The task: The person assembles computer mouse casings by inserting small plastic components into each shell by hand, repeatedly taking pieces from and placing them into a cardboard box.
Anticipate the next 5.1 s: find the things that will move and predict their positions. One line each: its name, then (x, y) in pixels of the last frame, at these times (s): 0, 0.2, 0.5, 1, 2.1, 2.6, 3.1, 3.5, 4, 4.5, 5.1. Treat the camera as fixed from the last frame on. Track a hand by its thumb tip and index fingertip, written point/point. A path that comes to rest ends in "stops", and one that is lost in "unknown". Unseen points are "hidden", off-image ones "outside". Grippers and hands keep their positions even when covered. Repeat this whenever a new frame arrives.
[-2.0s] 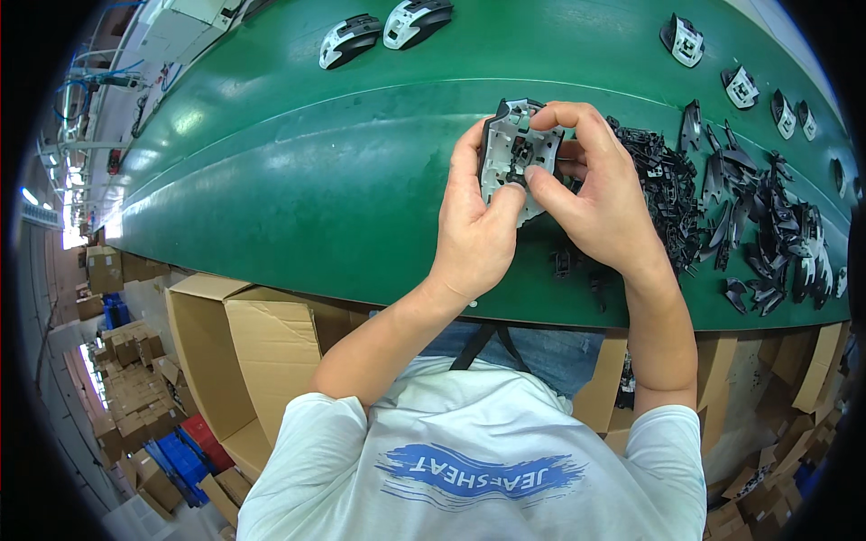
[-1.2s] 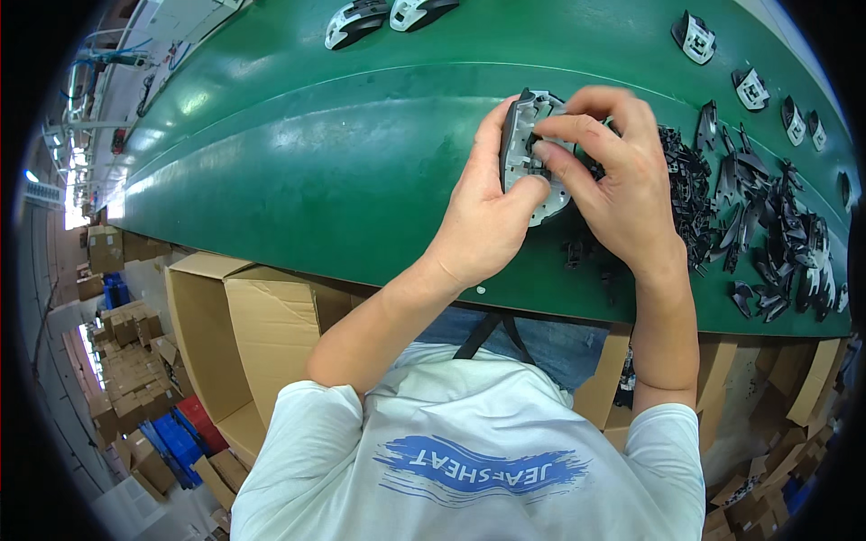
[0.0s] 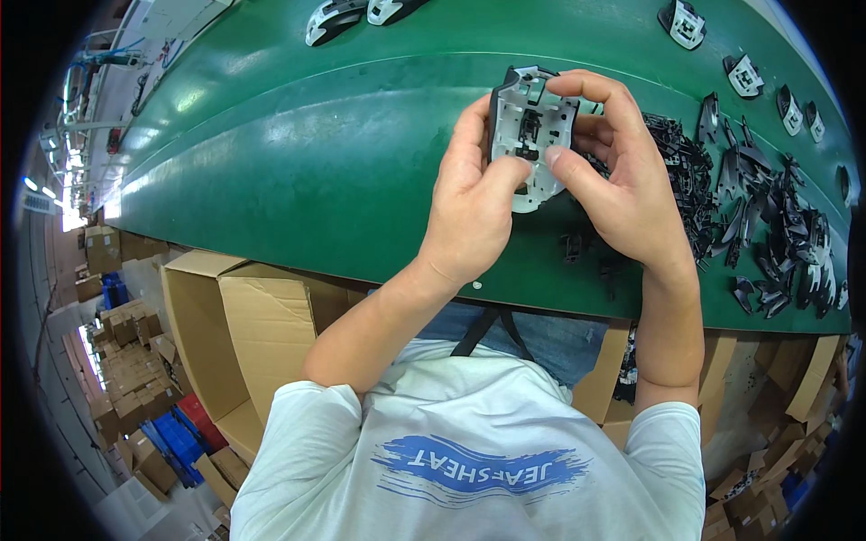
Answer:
black and white mouse shell: (532, 137) (521, 137) (523, 124) (532, 123) (552, 129) (568, 158) (568, 165) (544, 130) (534, 120) (547, 120) (527, 176)
small black plastic insert: (529, 134) (520, 134) (520, 124) (528, 123) (546, 126) (567, 155) (565, 163) (529, 131) (531, 125) (542, 126) hidden
left hand: (521, 159)/(518, 98) (510, 155)/(507, 100) (504, 146)/(501, 89) (511, 145)/(506, 91) (539, 157)/(545, 98) (542, 188)/(558, 114) (533, 194)/(555, 107) (518, 173)/(527, 98) (517, 147)/(513, 85) (526, 150)/(518, 88) (475, 174)/(499, 119)
right hand: (560, 148)/(561, 93) (543, 166)/(539, 91) (534, 152)/(556, 70) (543, 145)/(555, 60) (550, 155)/(563, 54) (606, 180)/(578, 58) (595, 218)/(580, 57) (567, 167)/(565, 56) (540, 161)/(571, 54) (565, 146)/(621, 77) (529, 196)/(526, 89)

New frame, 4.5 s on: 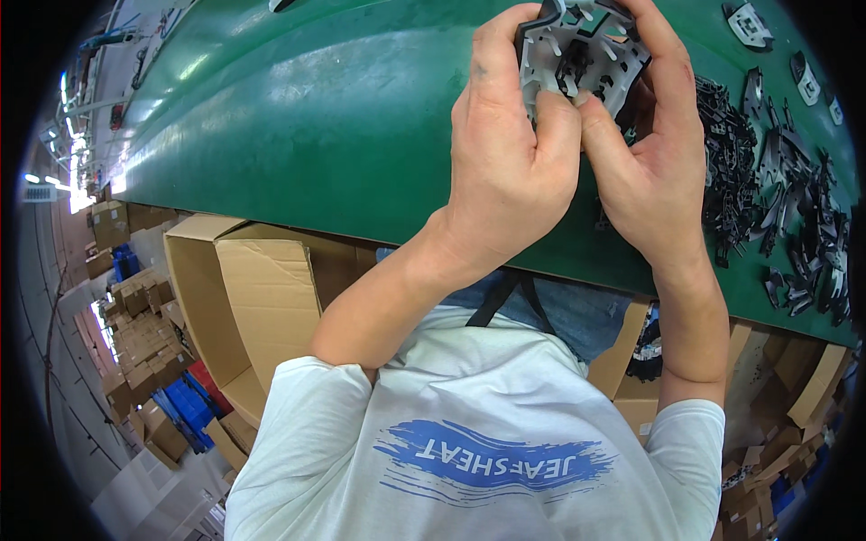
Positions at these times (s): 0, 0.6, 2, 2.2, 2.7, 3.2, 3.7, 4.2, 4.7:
black and white mouse shell: (579, 61) (556, 122) hidden hidden hidden hidden hidden hidden hidden
black and white mouse shell: (280, 4) (280, 4) (280, 4) (280, 4) (272, 3) (410, 122) (491, 185) (502, 199) (496, 179)
small black plastic insert: hidden hidden hidden hidden hidden (542, 121) (492, 184) (499, 199) (491, 172)
left hand: (553, 93)/(543, 22) (493, 113)/(521, 57) (220, 305)/(206, 299) (173, 206)/(159, 193) (278, 13)/outside (341, 81)/(421, 76) (463, 121)/(518, 153) (491, 218)/(522, 157) (486, 201)/(500, 137)
right hand: (599, 93)/(665, 22) (558, 145)/(552, 25) (566, 119)/(547, 97) (566, 105)/(543, 83) (567, 112)/(558, 84) (554, 133)/(540, 85) (539, 196)/(511, 188) (542, 207)/(518, 197) (528, 168)/(517, 143)

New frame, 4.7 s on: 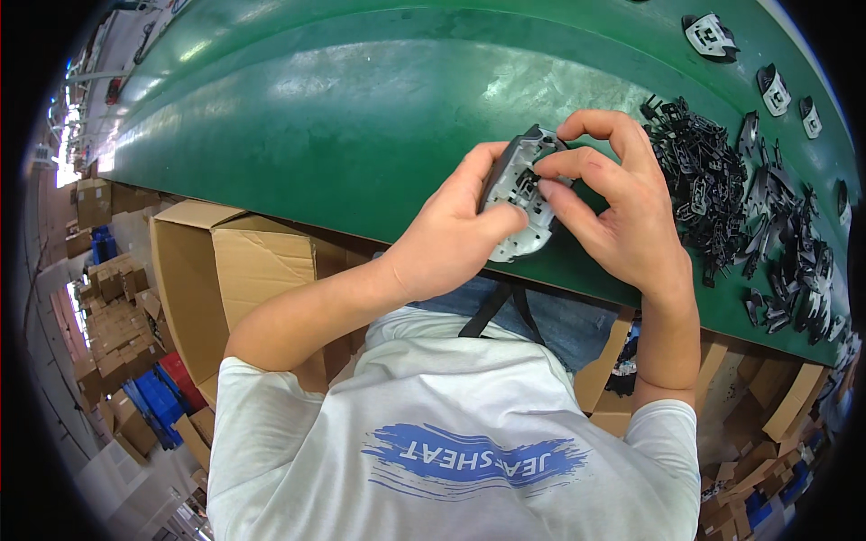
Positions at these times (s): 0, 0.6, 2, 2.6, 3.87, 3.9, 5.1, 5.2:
black and white mouse shell: (522, 193) (527, 186) (534, 178) (546, 181) (541, 162) (543, 162) (596, 152) (600, 158)
small black plastic insert: (525, 187) (527, 179) (533, 177) (540, 181) (541, 165) (542, 165) (580, 162) (583, 167)
left hand: (514, 213)/(530, 155) (525, 208)/(525, 136) (533, 203)/(532, 142) (546, 207)/(542, 147) (523, 191)/(527, 126) (525, 187)/(526, 120) (569, 207)/(580, 115) (573, 214)/(586, 118)
right hand: (557, 187)/(554, 164) (553, 180)/(556, 152) (569, 179)/(579, 173) (572, 174)/(582, 167) (558, 203)/(554, 111) (558, 202)/(556, 106) (595, 187)/(603, 70) (584, 196)/(605, 70)

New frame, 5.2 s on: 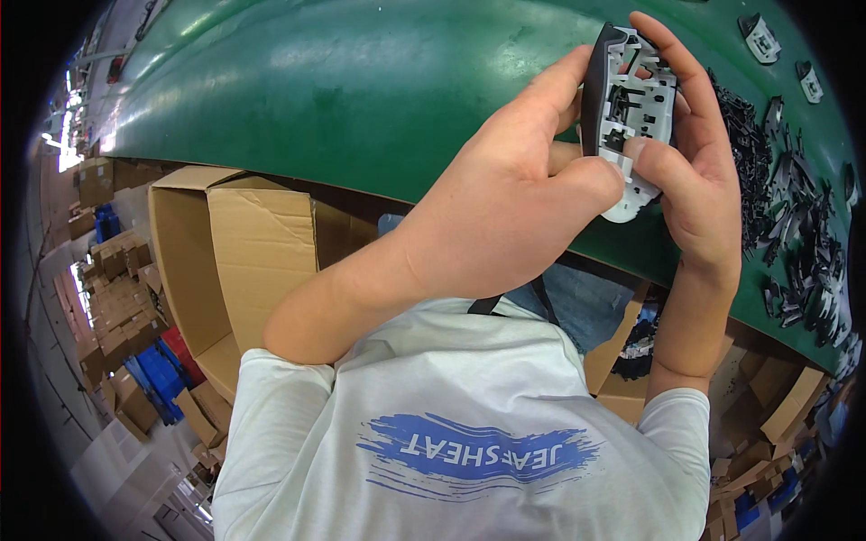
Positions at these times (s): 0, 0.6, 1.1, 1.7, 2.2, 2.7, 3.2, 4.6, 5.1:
black and white mouse shell: (628, 119) (616, 103) (600, 104) (618, 116) (606, 122) (568, 112) (177, 164) hidden hidden
small black plastic insert: (617, 118) (613, 103) (598, 106) (609, 109) (604, 122) (568, 114) (177, 164) hidden hidden
left hand: (609, 164)/(619, 66) (594, 117)/(595, 49) (566, 129)/(576, 62) (611, 146)/(601, 57) (577, 118)/(574, 65) (522, 53)/(562, 46) (141, 191)/(156, 141) (265, 221)/(237, 217) (226, 22)/(206, 13)
right hand: (618, 148)/(637, 24) (617, 137)/(665, 21) (605, 132)/(622, 23) (608, 140)/(629, 20) (661, 148)/(630, 33) (625, 151)/(618, 28) (678, 96)/(685, 43) (676, 116)/(668, 86) (690, 63)/(680, 34)

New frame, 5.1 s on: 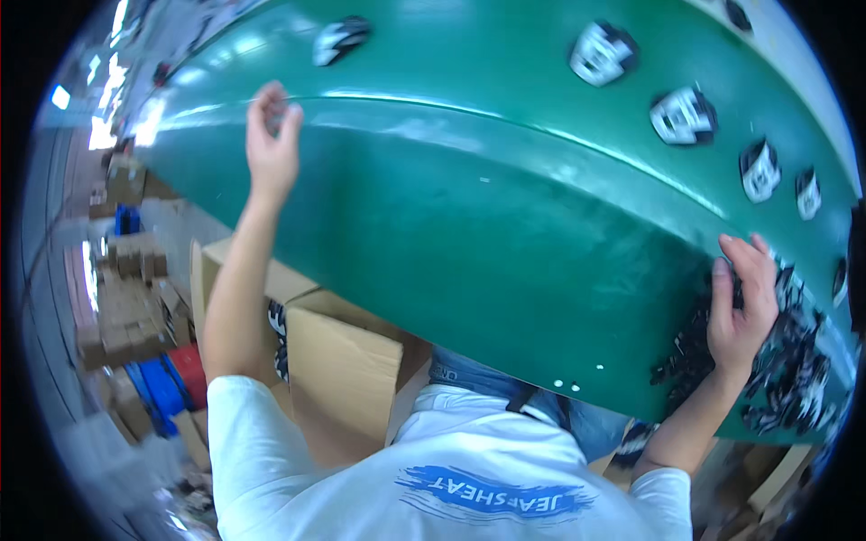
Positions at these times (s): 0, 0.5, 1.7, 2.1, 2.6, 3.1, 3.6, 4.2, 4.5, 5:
black and white mouse shell: (341, 41) (288, 42) (555, 342) (573, 340) (581, 343) (593, 354) (590, 351) (586, 354) (581, 354) (580, 358)
small black plastic insert: hidden hidden (617, 378) (587, 356) (584, 354) (589, 370) (589, 366) (593, 372) stops
left hand: (292, 109)/(268, 87) (304, 43)/(261, 46) (519, 313)/(575, 324) (537, 337)/(581, 310) (557, 330)/(598, 332) (564, 346)/(603, 339) (581, 374)/(604, 342) (580, 394)/(598, 339) (581, 387)/(591, 341) (576, 390)/(588, 344)
right hand: (719, 262)/(719, 240) (765, 284)/(772, 257) (617, 391)/(631, 390) (580, 374)/(595, 341) (597, 353)/(607, 349) (610, 353)/(617, 361) (610, 351)/(613, 356) (610, 373)/(619, 367) (603, 377)/(613, 368) (602, 383)/(611, 377)

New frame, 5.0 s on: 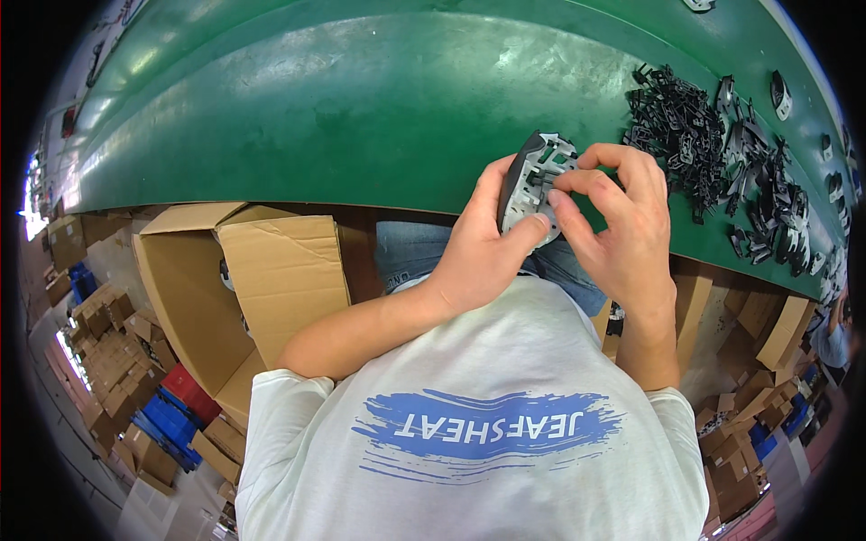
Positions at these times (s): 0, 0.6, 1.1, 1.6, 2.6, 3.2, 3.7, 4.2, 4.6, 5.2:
black and white mouse shell: (536, 188) (526, 177) (526, 173) (538, 177) (545, 197) (550, 196) (543, 188) (545, 184) (546, 184) (538, 197)
small black plastic insert: (549, 187) (537, 174) (530, 181) (536, 179) (548, 194) (550, 194) (539, 189) (545, 182) (544, 183) (532, 202)
left hand: (539, 211)/(538, 163) (524, 198)/(523, 157) (533, 207)/(513, 147) (549, 209)/(530, 149) (537, 212)/(542, 167) (538, 216)/(539, 170) (535, 214)/(532, 159) (529, 204)/(534, 161) (520, 203)/(530, 155) (507, 217)/(517, 167)
right hand: (566, 198)/(572, 183) (559, 191)/(564, 166) (551, 186)/(562, 173) (552, 183)/(562, 180) (564, 192)/(566, 179) (566, 195)/(579, 164) (557, 195)/(569, 179) (551, 213)/(571, 160) (550, 206)/(583, 153) (535, 219)/(566, 154)

